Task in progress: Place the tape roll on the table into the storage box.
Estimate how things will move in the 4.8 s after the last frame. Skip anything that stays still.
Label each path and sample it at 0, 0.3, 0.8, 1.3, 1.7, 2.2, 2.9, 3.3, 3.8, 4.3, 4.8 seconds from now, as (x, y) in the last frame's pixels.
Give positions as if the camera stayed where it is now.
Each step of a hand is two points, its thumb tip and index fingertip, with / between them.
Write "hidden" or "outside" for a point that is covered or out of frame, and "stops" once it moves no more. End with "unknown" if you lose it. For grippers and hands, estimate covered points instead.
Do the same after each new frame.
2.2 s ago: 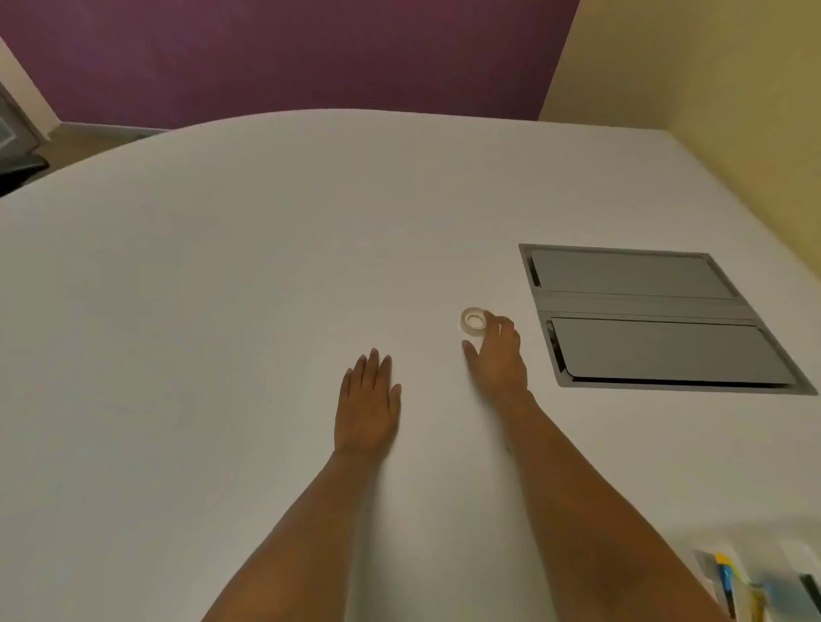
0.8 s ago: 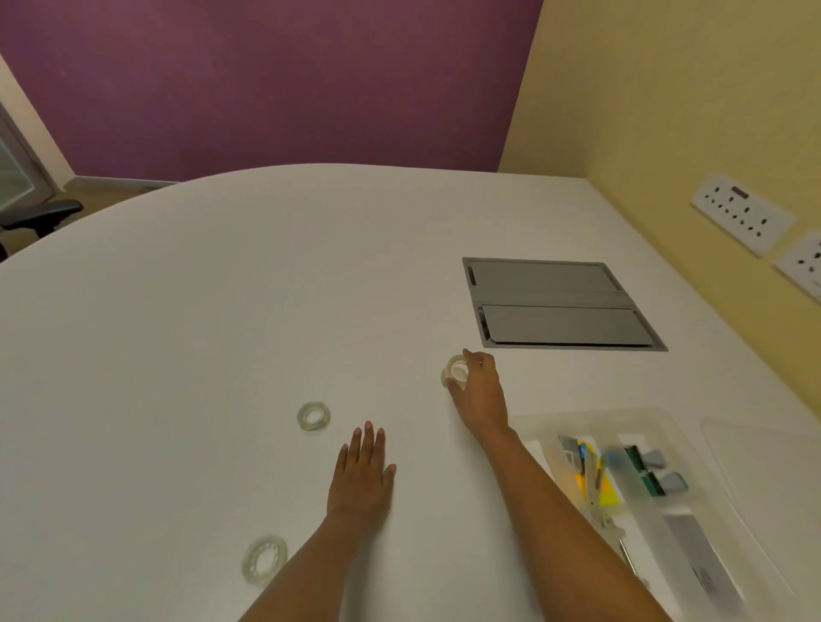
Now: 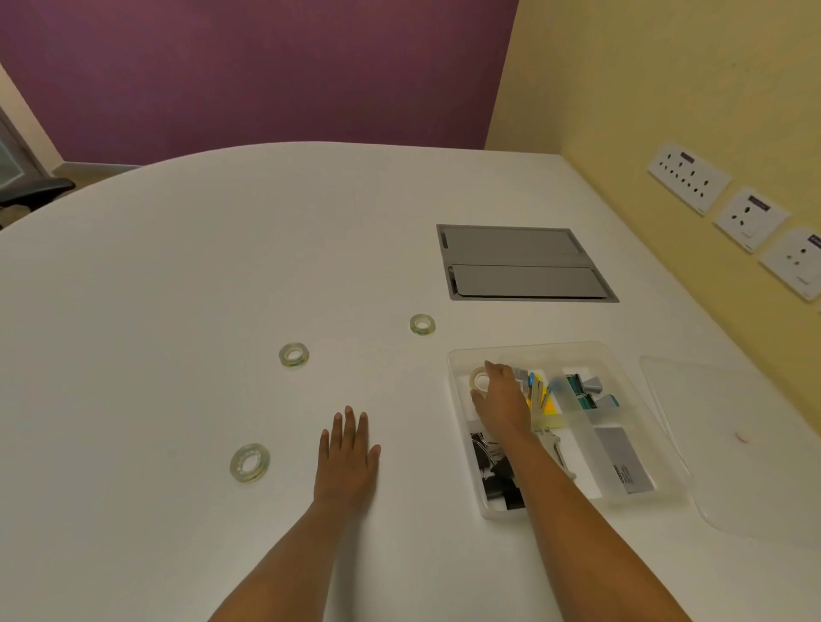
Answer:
clear tape roll: (422, 324) (422, 324) (422, 324) (422, 324) (422, 324) (422, 324) (418, 323) (433, 316) (482, 373) (483, 389) (484, 390)
left hand: (372, 441)/(358, 407) (374, 439)/(358, 404) (378, 431)/(360, 397) (378, 430)/(360, 396) (378, 430)/(360, 395) (375, 407)/(365, 374) (375, 386)/(366, 357) stops
right hand: (476, 389)/(489, 361) (480, 394)/(481, 366) (477, 391)/(476, 367) (488, 390)/(478, 382) (473, 375)/(474, 369) (433, 332)/(438, 320) (414, 327)/(428, 319) (428, 325)/(443, 303) (478, 385)/(485, 359) (496, 390)/(487, 367) (482, 390)/(485, 365)

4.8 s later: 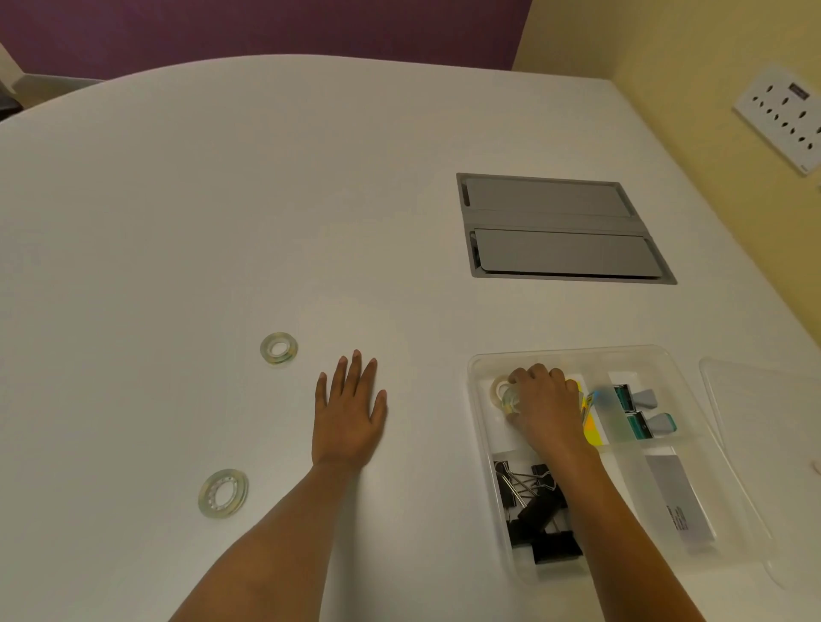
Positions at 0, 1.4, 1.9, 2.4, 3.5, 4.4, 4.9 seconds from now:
clear tape roll: (278, 348) (271, 351) (385, 326) (503, 382) (493, 390) stops
right hand: (508, 403)/(513, 370) (285, 360)/(265, 338) (381, 339)/(384, 300) (497, 400)/(499, 360) (488, 405)/(490, 376) (231, 502)/(162, 487) (229, 484)/(188, 481)

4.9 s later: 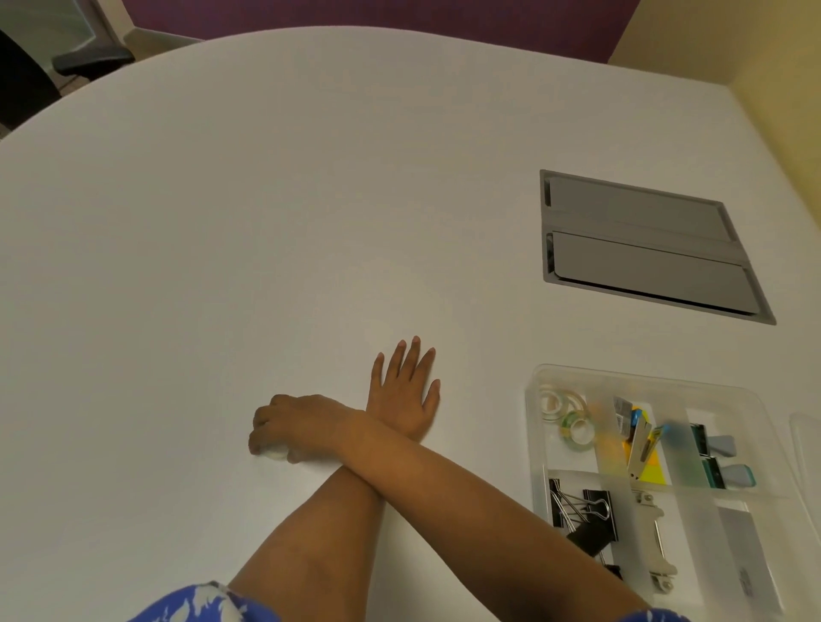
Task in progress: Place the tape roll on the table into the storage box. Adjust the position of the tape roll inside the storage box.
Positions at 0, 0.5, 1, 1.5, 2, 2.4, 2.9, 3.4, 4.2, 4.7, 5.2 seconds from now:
larger clear tape roll: (273, 449) (457, 349) (563, 420) (553, 437) (559, 452) (559, 452) hidden hidden hidden hidden hidden
right hand: (283, 443)/(247, 433) (441, 360)/(432, 327) (547, 440)/(547, 401) (538, 454)/(539, 415) (582, 429)/(579, 406) (606, 442)/(603, 411) (597, 427)/(578, 398) (590, 418)/(576, 392) (596, 414)/(586, 387) (597, 422)/(578, 398) (586, 440)/(578, 415)

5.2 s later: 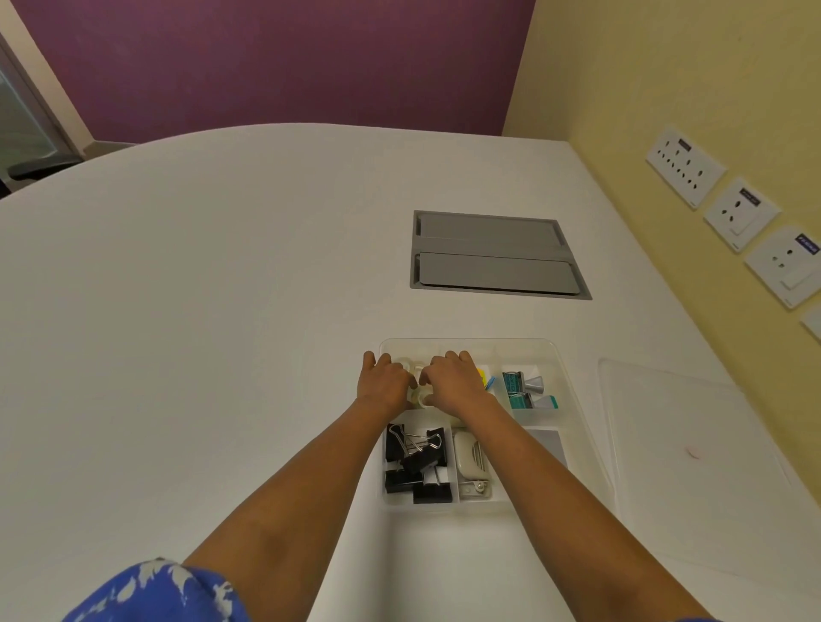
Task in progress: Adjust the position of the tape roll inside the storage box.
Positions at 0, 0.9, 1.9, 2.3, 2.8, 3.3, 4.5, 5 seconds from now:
left hand: (422, 399)/(411, 381) (418, 402)/(407, 381) (412, 383)/(403, 354) (403, 378)/(402, 353) (401, 377)/(399, 353) (410, 382)/(404, 362) (410, 382)/(404, 356) (406, 402)/(403, 359)
right hand: (424, 391)/(422, 376) (421, 394)/(420, 374) (411, 373)/(421, 359) (413, 372)/(420, 360) (405, 365)/(422, 355) (418, 363)/(427, 360) (418, 370)/(419, 350) (417, 397)/(416, 383)

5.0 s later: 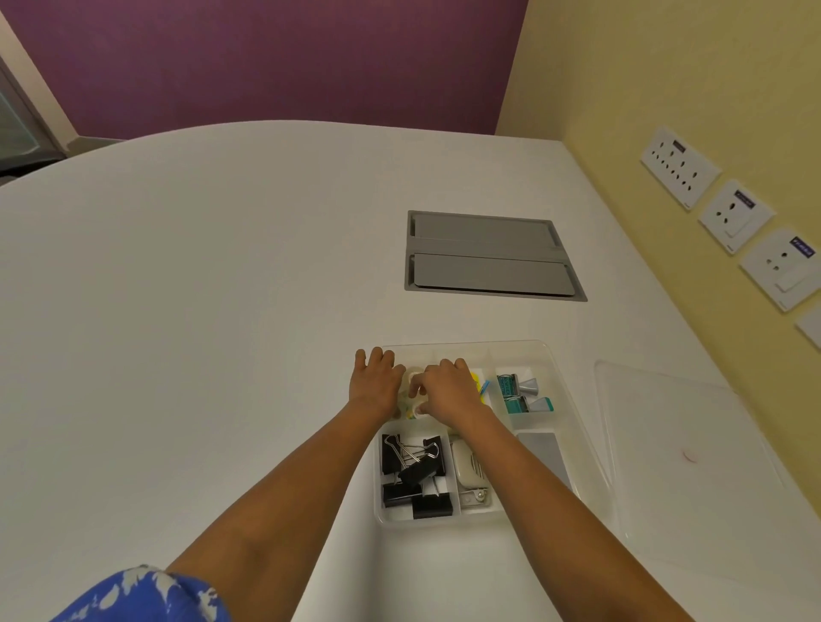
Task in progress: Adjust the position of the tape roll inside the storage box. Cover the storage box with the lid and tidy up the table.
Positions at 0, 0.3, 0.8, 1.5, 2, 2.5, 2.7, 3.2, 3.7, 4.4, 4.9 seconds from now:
clear plastic lid with orange dot: (689, 459) (689, 459) (689, 459) (689, 459) (689, 459) (689, 459) (689, 459) (689, 459) (691, 469) (706, 459) (678, 343)
left hand: (401, 408)/(398, 363) (400, 406)/(398, 364) (405, 401)/(397, 368) (402, 380)/(402, 359) (389, 371)/(393, 354) (388, 390)/(391, 370) (418, 388)/(423, 370) (596, 391)/(586, 376) (651, 431)/(613, 411) (627, 392)/(601, 408) (580, 287)/(587, 297)
right hand: (413, 403)/(411, 388) (414, 405)/(413, 389) (415, 373)/(406, 357) (427, 362)/(413, 342) (431, 371)/(425, 349) (435, 397)/(434, 372) (476, 394)/(473, 372) (668, 409)/(665, 387) (759, 456)/(777, 441) (781, 429)/(787, 419) (807, 339)/(785, 326)

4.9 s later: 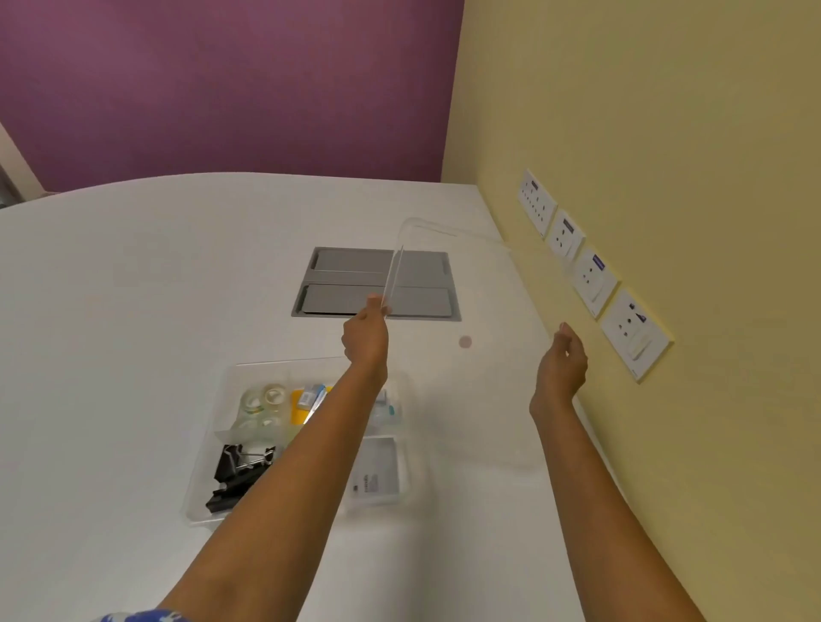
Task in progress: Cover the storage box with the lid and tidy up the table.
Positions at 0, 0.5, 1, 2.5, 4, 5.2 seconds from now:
clear plastic lid with orange dot: (466, 342) (370, 310) (335, 372) (328, 404) (321, 436) (320, 436)
left hand: (370, 297)/(390, 307) (276, 285)/(284, 285) (263, 313)/(272, 309) (246, 346)/(229, 333) (228, 367)/(229, 368) (231, 364)/(228, 378)
right hand: (564, 334)/(559, 325) (473, 300)/(468, 302) (415, 332)/(427, 318) (414, 354)/(421, 349) (398, 352)/(399, 363) (397, 355)/(400, 360)

